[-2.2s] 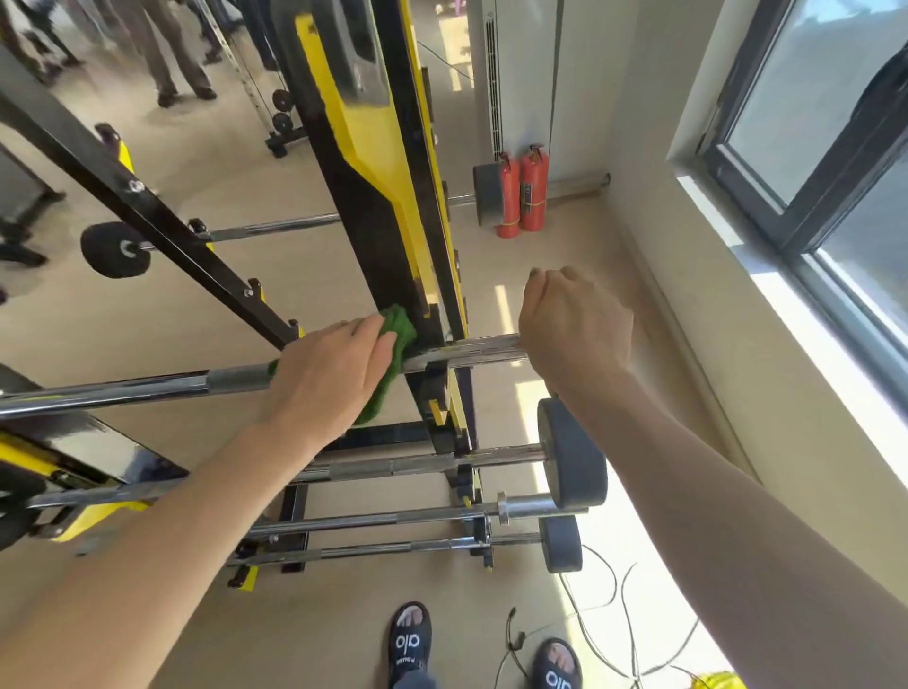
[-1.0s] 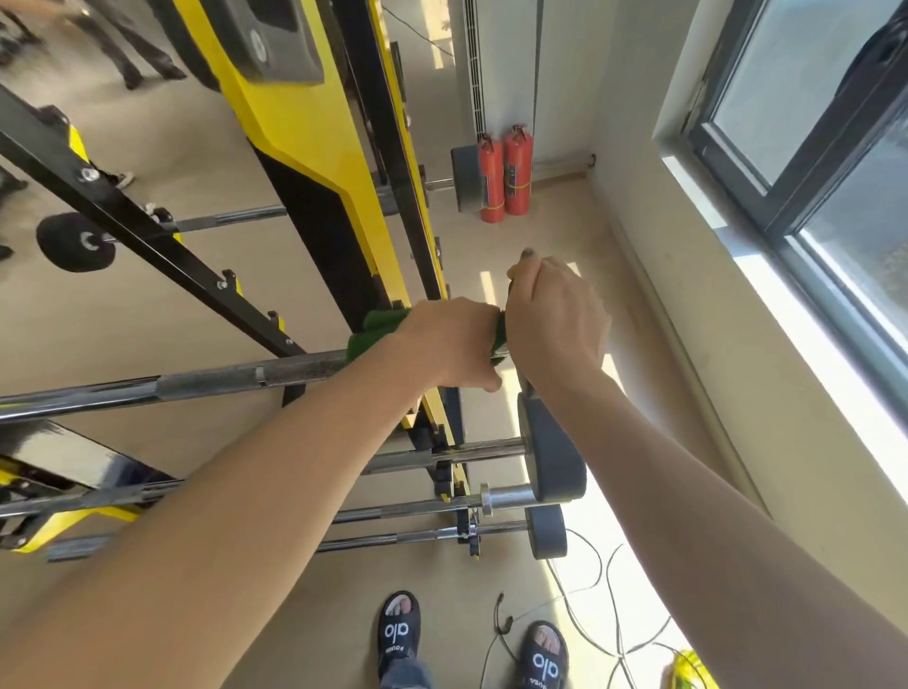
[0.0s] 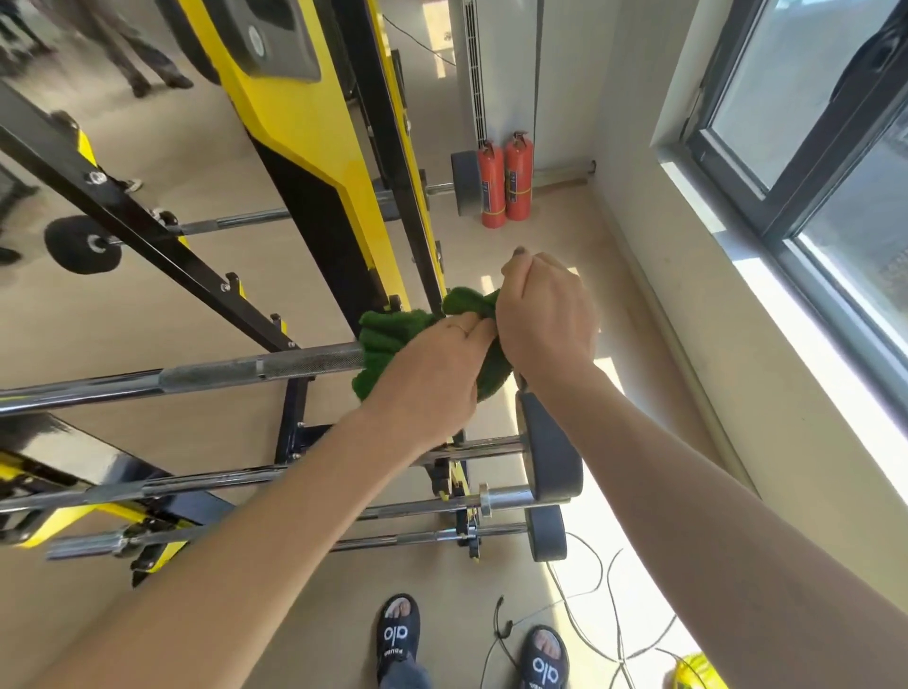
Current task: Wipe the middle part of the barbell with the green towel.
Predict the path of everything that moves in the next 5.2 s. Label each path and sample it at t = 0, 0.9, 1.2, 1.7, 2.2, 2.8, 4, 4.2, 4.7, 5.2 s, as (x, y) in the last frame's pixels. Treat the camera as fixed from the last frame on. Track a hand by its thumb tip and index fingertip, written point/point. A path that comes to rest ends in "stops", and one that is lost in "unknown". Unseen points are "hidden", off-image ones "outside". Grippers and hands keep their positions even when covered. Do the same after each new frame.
green towel: (404, 335) (401, 335) (467, 371) (394, 362) (373, 357) (305, 367) (294, 414) (328, 440) (399, 483) (474, 458)
left hand: (479, 370)/(498, 324) (486, 334)/(483, 334) (438, 347)/(464, 321) (349, 380)/(349, 333) (315, 364)/(313, 341) (248, 350)/(250, 352) (287, 427)/(327, 437) (319, 466)/(355, 482) (383, 451)/(403, 480) (455, 435)/(460, 441)
right hand: (534, 251)/(516, 296) (524, 261)/(510, 289) (530, 260)/(510, 285) (531, 261)/(514, 293) (531, 263)/(516, 294) (416, 299)/(415, 315) (314, 423)/(309, 420) (340, 442)/(342, 447) (433, 440)/(438, 436) (516, 439)/(519, 421)

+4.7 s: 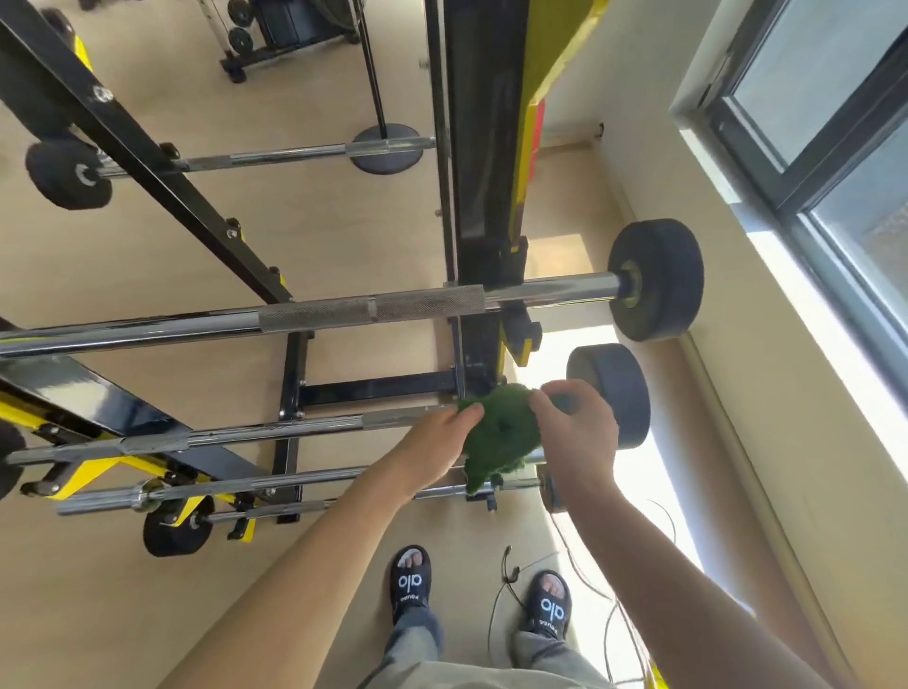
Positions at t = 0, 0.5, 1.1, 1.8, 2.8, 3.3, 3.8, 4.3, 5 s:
green towel: (499, 430) (562, 408) (572, 398) (545, 434) (551, 443) (543, 402) (546, 403) (573, 433) (568, 411)
left hand: (480, 400)/(495, 429) (543, 386)/(544, 393) (579, 415)/(565, 392) (569, 401)/(561, 406) (575, 403)/(567, 405) (526, 411)/(535, 389) (529, 412)/(537, 391) (564, 401)/(570, 388) (555, 408)/(554, 389)
right hand: (539, 388)/(542, 385) (608, 390)/(606, 374) (604, 371)/(598, 354) (598, 377)/(599, 354) (597, 371)/(596, 365) (600, 364)/(595, 360) stops

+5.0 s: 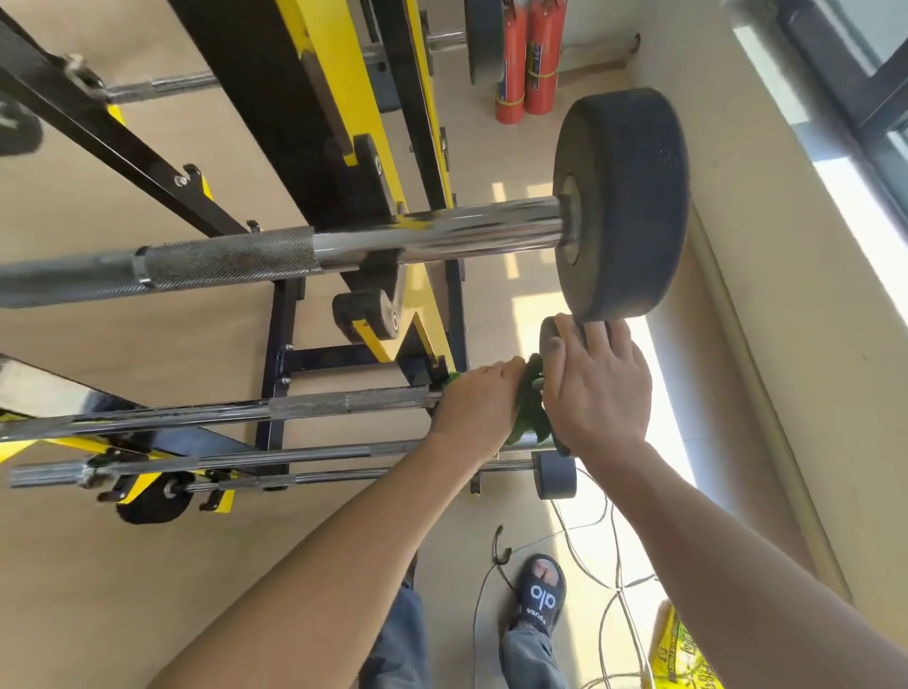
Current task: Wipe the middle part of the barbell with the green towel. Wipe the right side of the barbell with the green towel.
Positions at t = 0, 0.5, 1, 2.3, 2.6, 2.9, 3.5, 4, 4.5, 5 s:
green towel: (528, 403) (442, 412) (417, 387) (430, 401) (376, 403) (307, 409) (359, 446) (257, 404) (279, 413) (327, 425)
left hand: (513, 398)/(511, 374) (407, 441)/(408, 399) (432, 388)/(418, 375) (419, 400)/(414, 374) (354, 425)/(358, 376) (325, 442)/(323, 361) (260, 410)/(249, 411) (267, 405)/(251, 408) (265, 409)/(248, 408) (262, 410)/(248, 409)
right hand: (569, 338)/(564, 339) (562, 341)/(570, 328) (428, 400)/(428, 388) (456, 428)/(461, 420) (407, 418)/(415, 403) (307, 416)/(331, 393) (326, 370)/(348, 384) (271, 393)/(283, 408) (284, 385)/(314, 407) (341, 386)/(347, 392)

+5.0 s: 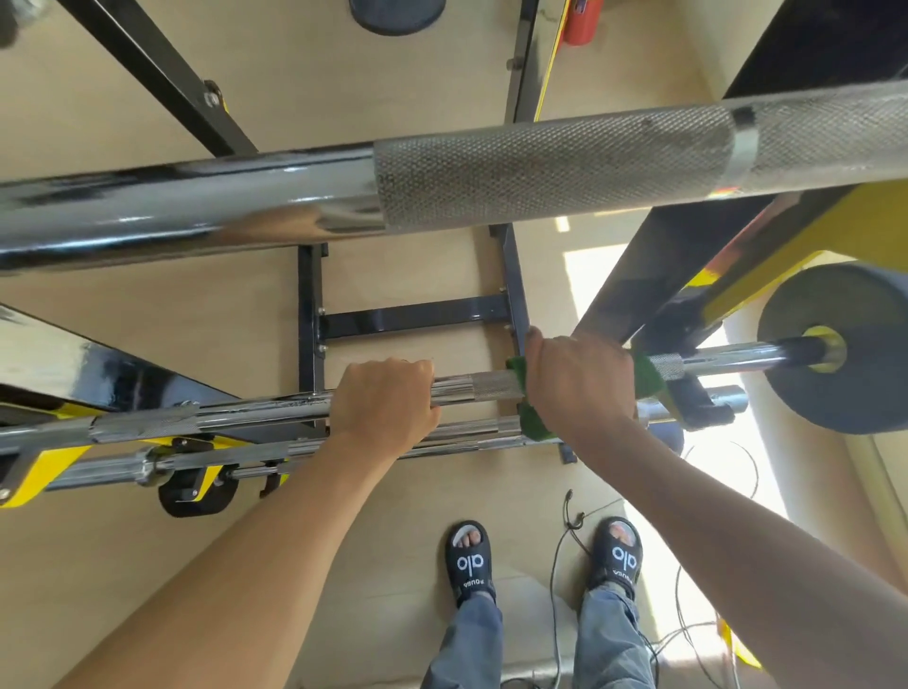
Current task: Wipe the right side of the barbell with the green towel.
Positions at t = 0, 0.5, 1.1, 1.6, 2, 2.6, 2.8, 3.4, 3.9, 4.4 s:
green towel: (531, 405) (526, 431) (549, 412) (548, 385) (665, 373) (507, 405) (498, 415) (418, 390) (542, 381) (439, 447)
left hand: (434, 389)/(416, 389) (434, 389)/(417, 386) (433, 389)/(417, 394) (434, 372)/(416, 386) (434, 390)/(416, 392) (438, 385)/(419, 381) (432, 386)/(419, 381) (301, 400)/(283, 399) (295, 407)/(279, 403) (295, 405)/(276, 405)
right hand: (549, 356)/(553, 364) (493, 348)/(502, 375) (571, 352)/(581, 373) (443, 353)/(457, 389) (584, 354)/(580, 384) (513, 365)/(529, 373) (513, 355)/(520, 359) (306, 363)/(332, 390) (466, 365)/(474, 387) (410, 373)/(422, 394)

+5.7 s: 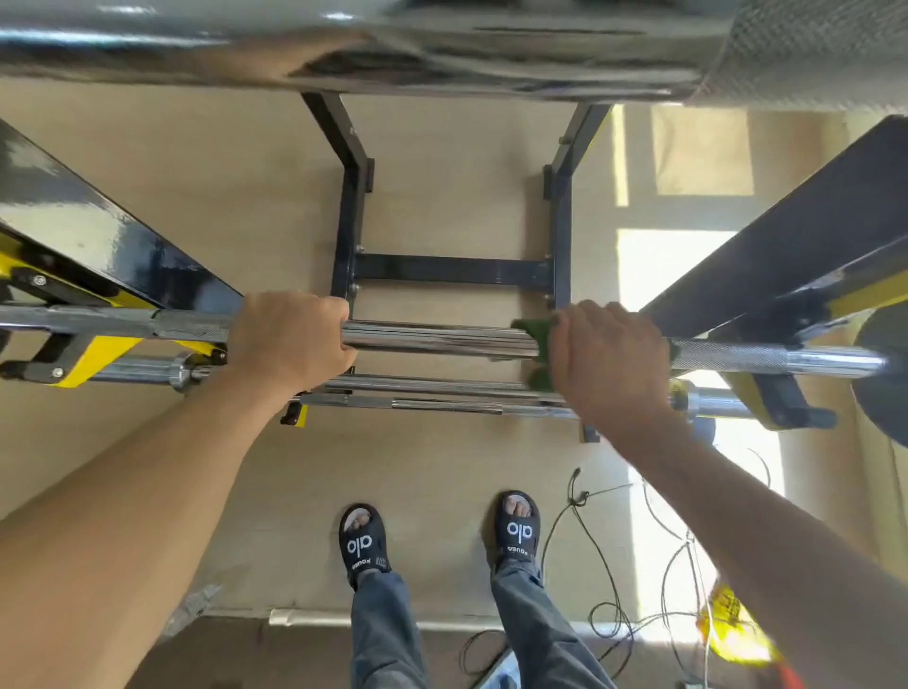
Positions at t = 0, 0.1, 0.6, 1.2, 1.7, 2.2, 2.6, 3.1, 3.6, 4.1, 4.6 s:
green towel: (541, 352) (676, 351) (460, 399) (428, 390) (370, 384) (264, 351) (217, 369) (273, 352) (215, 323) (215, 324) (310, 332)
left hand: (352, 341)/(330, 331) (350, 344)/(331, 335) (351, 341)/(330, 340) (356, 335)/(335, 329) (231, 340)/(217, 294) (204, 323)/(187, 320) (205, 322)/(185, 319) (208, 326)/(193, 310) (209, 321)/(191, 312) (209, 322)/(190, 314) (214, 322)/(184, 321)
right hand: (560, 306)/(571, 346) (592, 304)/(591, 351) (443, 307)/(443, 325) (400, 309)/(406, 325) (369, 289)/(386, 346) (281, 324)/(298, 334) (226, 290)/(248, 323) (220, 286)/(235, 329) (221, 278)/(249, 312) (232, 290)/(256, 335) (209, 274)/(230, 326)

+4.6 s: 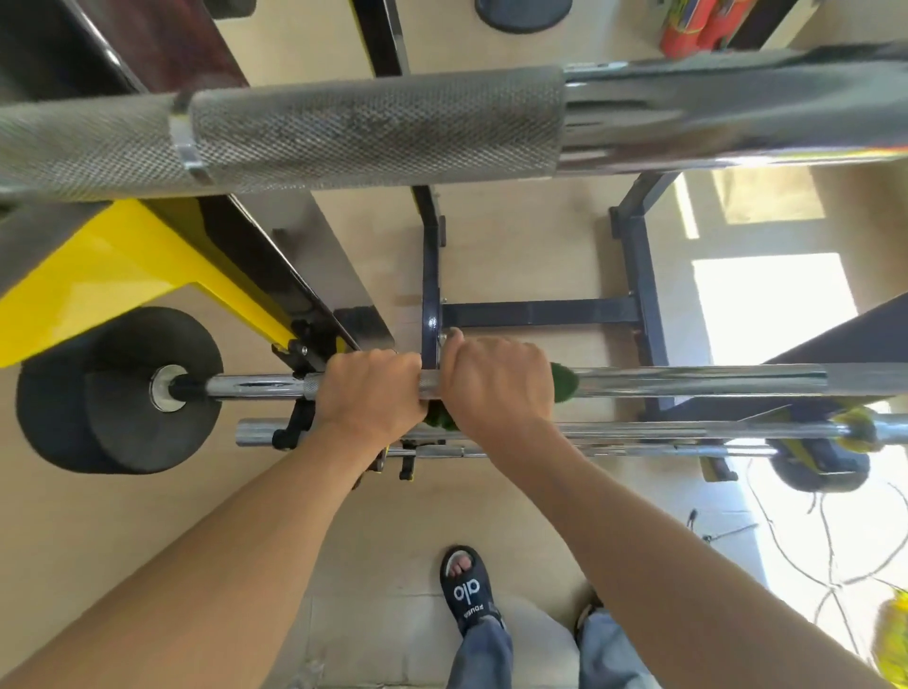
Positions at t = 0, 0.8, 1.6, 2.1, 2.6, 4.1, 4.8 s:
green towel: (562, 382) (502, 424) (547, 387) (556, 384) (498, 389) (335, 411) (312, 403)
left hand: (439, 379)/(409, 380) (436, 376)/(410, 381) (435, 365)/(402, 393) (431, 371)/(399, 390) (429, 381)/(408, 382) (328, 430)/(291, 375) (115, 360)/(89, 319)
right hand: (455, 332)/(472, 381) (464, 337)/(477, 365) (442, 340)/(452, 384) (448, 356)/(464, 391) (504, 355)/(517, 376) (356, 355)/(366, 372) (293, 392)/(326, 373)

